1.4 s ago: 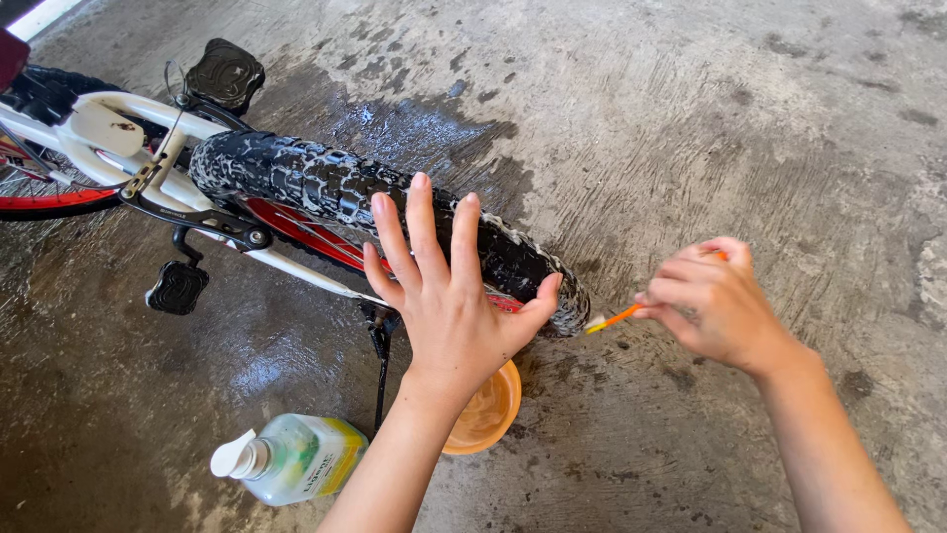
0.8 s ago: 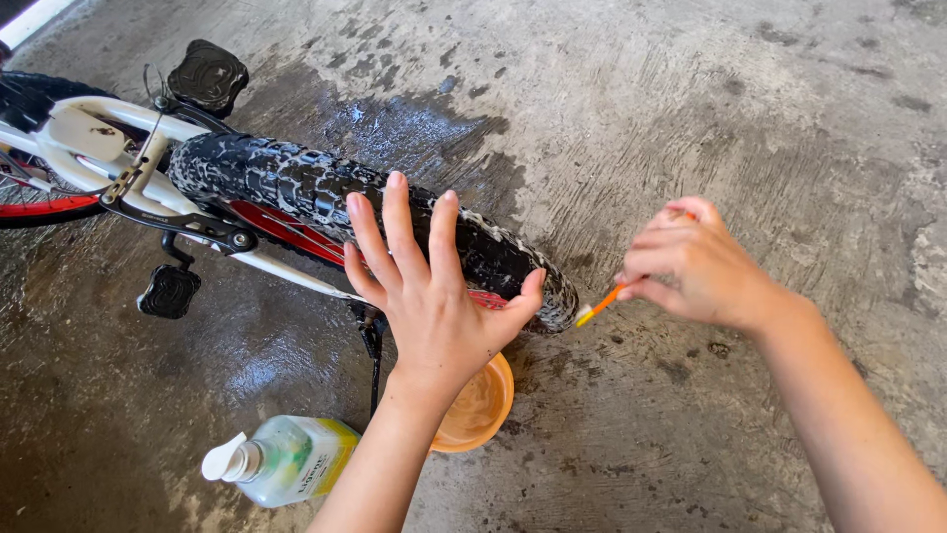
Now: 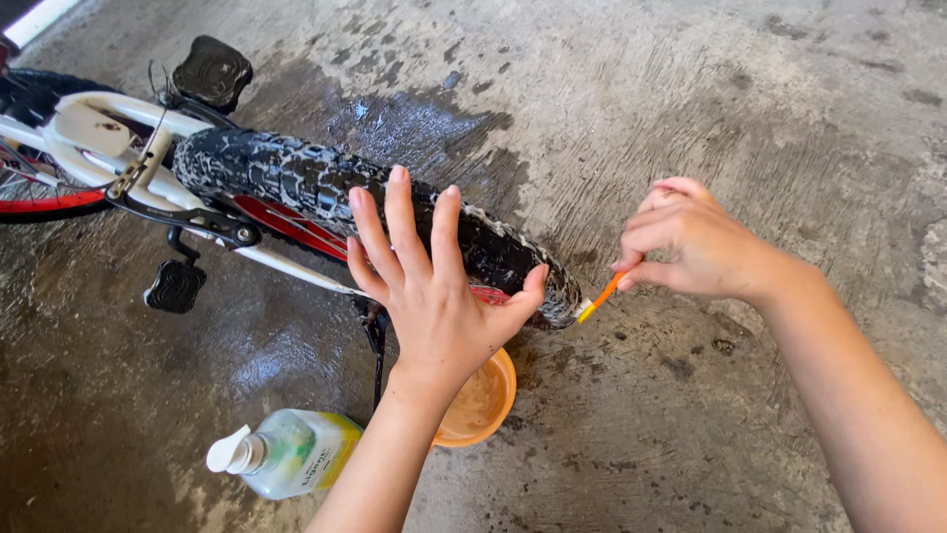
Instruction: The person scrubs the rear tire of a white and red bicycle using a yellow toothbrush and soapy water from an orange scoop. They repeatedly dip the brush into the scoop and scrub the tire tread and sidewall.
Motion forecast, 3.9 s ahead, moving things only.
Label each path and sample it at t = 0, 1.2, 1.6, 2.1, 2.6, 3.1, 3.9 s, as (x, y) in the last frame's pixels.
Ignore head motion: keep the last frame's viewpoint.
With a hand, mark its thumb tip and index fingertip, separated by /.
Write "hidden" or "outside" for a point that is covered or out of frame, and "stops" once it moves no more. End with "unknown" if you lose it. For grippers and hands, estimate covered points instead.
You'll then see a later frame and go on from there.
yellow and orange toothbrush: (610, 289) (606, 321) (593, 322) (587, 324) (596, 320) (600, 321) (583, 330)
left hand: (533, 265)/(448, 193) (534, 265)/(447, 198) (562, 297)/(535, 255) (563, 318)/(558, 275) stops
right hand: (603, 294)/(614, 293) (611, 328)/(616, 324) (596, 325)/(605, 325) (590, 326)/(602, 321) (604, 324)/(614, 318) (602, 322)/(614, 320) (588, 330)/(597, 326)

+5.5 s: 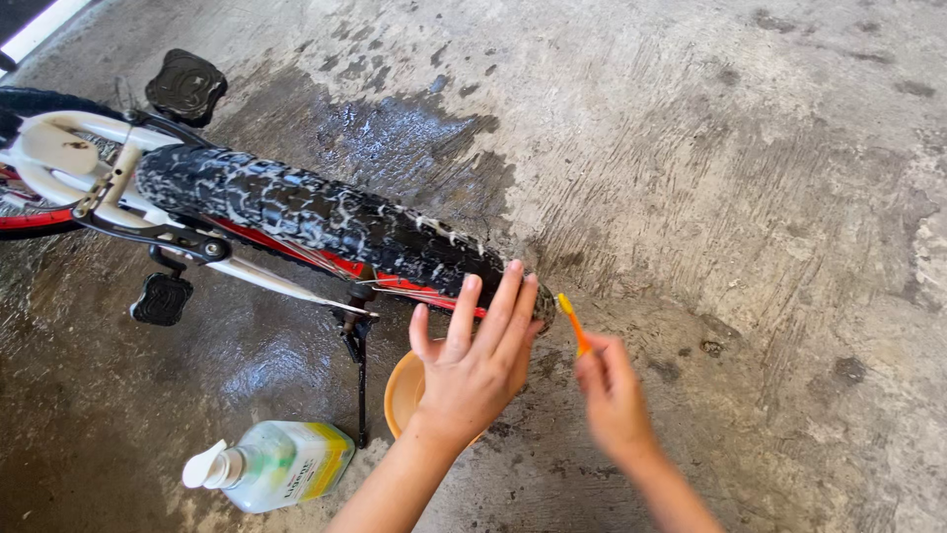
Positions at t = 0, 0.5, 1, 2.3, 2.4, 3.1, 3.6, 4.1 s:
yellow and orange toothbrush: (580, 335) (565, 355) (561, 299) (581, 336) (580, 326) (589, 328) (545, 279) (564, 331)
white and red bicycle: (186, 187) (186, 181) (187, 161) (179, 124) (179, 125) (155, 133) (150, 149) (134, 155)
left hand: (529, 318)/(525, 275) (520, 316)/(520, 278) (519, 309)/(514, 262) (519, 250)/(487, 232) (515, 247)/(486, 230) (490, 233)/(484, 213) (480, 243)/(476, 213) (486, 248)/(487, 230)
right hand: (584, 350)/(580, 339) (564, 371)/(559, 355) (571, 325)/(559, 325) (586, 351)/(589, 336) (585, 350)/(587, 340) (593, 343)/(594, 334) (564, 314)/(558, 307) (555, 352)/(559, 340)

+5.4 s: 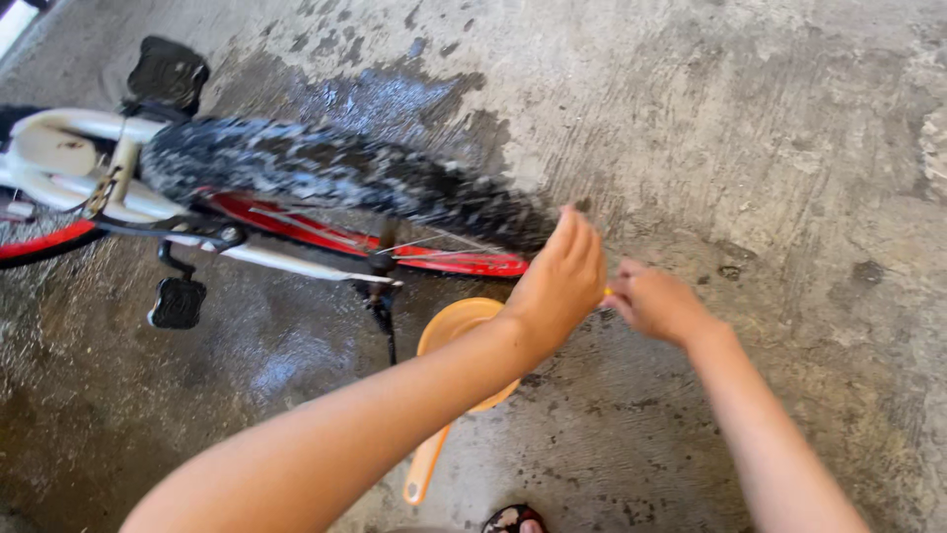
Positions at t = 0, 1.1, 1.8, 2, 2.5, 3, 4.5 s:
yellow and orange toothbrush: (608, 293) (584, 226) (611, 237) (611, 227) (594, 244) (592, 227) (487, 231)
white and red bicycle: (195, 169) (210, 181) (195, 181) (198, 181) (181, 194) (177, 186) (118, 206)
left hand: (584, 281)/(580, 234) (590, 268)/(587, 255) (565, 257)/(562, 249) (542, 247)/(551, 230) (508, 246)/(539, 187) (430, 243)/(420, 112) (423, 235)/(344, 143)
right hand: (602, 305)/(607, 300) (545, 269)/(558, 247) (551, 273)/(587, 245) (552, 275)/(587, 243) (539, 283)/(561, 245) (541, 268)/(576, 220) (495, 277)/(500, 282)

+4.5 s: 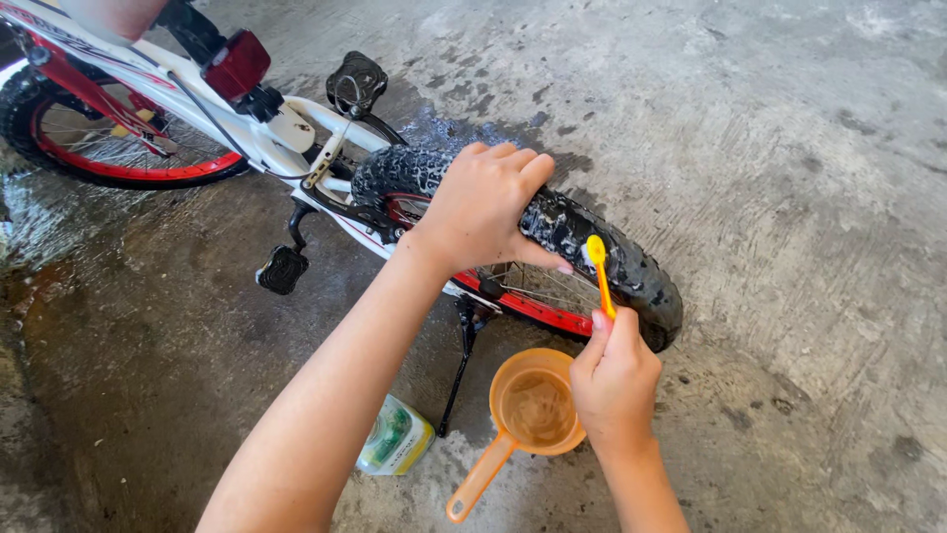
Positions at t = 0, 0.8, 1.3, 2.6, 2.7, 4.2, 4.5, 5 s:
yellow and orange toothbrush: (604, 287) (605, 260) (602, 283) (610, 235) (624, 266) (644, 271) (621, 292) (654, 307)
white and red bicycle: (355, 184) (356, 180) (349, 184) (349, 185) (350, 184) (354, 166) (354, 164) (364, 169)
left hand: (568, 275)/(532, 187) (574, 282)/(527, 196) (573, 277)/(523, 191) (579, 286)/(530, 180) (586, 269)/(528, 179) (558, 193)/(555, 181) (589, 213)/(555, 200) (614, 235)/(590, 214)
right hand: (600, 328)/(602, 333) (611, 305)/(622, 327) (593, 288)/(611, 317) (613, 284)/(631, 308) (623, 289)/(640, 318) (668, 286)/(682, 288) (663, 308)/(681, 303) (686, 308)/(696, 307)

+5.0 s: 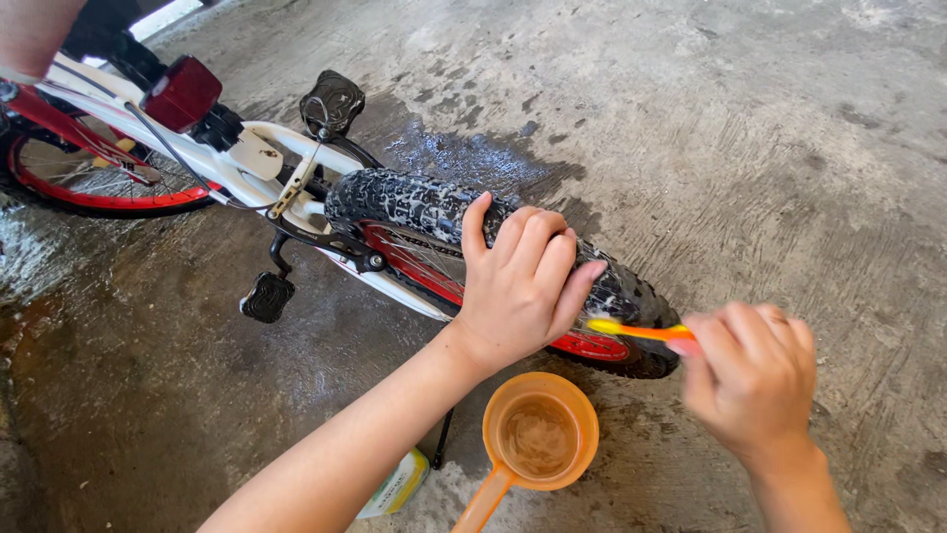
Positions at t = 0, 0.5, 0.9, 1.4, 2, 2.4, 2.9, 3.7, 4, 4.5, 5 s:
yellow and orange toothbrush: (651, 333) (683, 356) (662, 357) (664, 350) (663, 371) (667, 373) (677, 355) (665, 368) (666, 361) (676, 343) (670, 324)
left hand: (604, 264)/(577, 243) (612, 279)/(571, 251) (608, 279)/(589, 243) (626, 296)/(586, 249) (627, 302)/(587, 246) (627, 302)/(587, 245) (623, 305)/(584, 249) (616, 299)/(579, 244) (617, 302)/(580, 246) (607, 297)/(578, 245) (590, 294)/(590, 247)
right hand: (685, 335)/(696, 333) (688, 349)/(700, 348) (684, 354)/(694, 349) (688, 367)/(711, 367) (674, 366)/(696, 368) (675, 364)/(696, 366) (697, 376)/(704, 378) (681, 372)/(691, 372) (684, 367)/(692, 367) (676, 337)/(677, 342) (680, 314)/(676, 320)

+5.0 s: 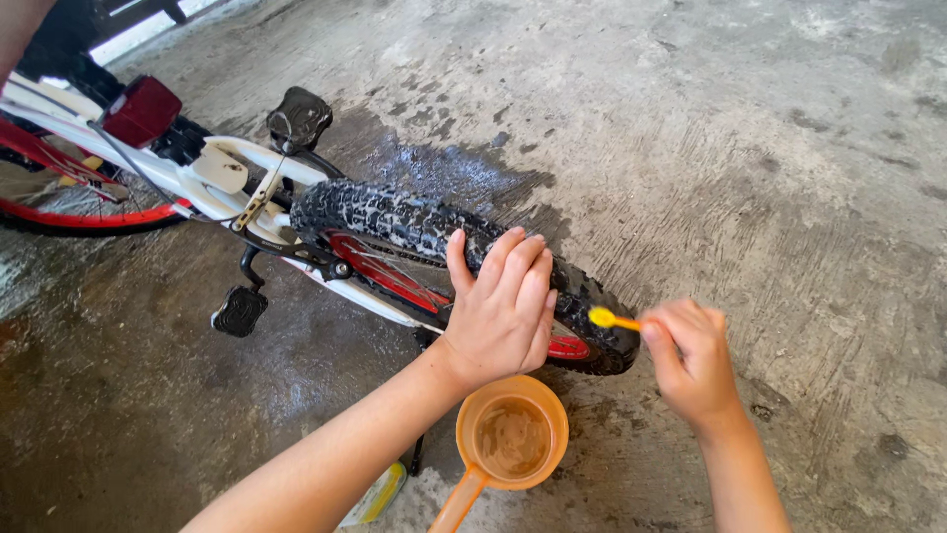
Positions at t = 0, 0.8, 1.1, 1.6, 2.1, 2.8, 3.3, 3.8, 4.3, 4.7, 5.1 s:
yellow and orange toothbrush: (629, 323) (625, 317) (613, 311) (627, 314) (617, 299) (634, 326) (633, 335) (625, 331) (630, 338) (634, 337) (636, 349)
left hand: (550, 297)/(547, 253) (543, 301)/(547, 256) (536, 295)/(539, 251) (542, 298)/(546, 255) (543, 298)/(548, 253) (541, 301)/(546, 253) (540, 301)/(546, 252) (540, 298)/(544, 251) (569, 304)/(544, 253) (583, 301)/(547, 248) (593, 315)/(578, 281)
right hand: (637, 312)/(635, 318) (627, 304)/(630, 312) (631, 315)/(638, 320) (636, 303)/(635, 319) (629, 300)/(629, 318) (645, 318)/(641, 336) (638, 332)/(639, 357) (642, 352)/(641, 364) (648, 348)/(644, 355) (648, 351)/(646, 357) (648, 356)/(653, 356)

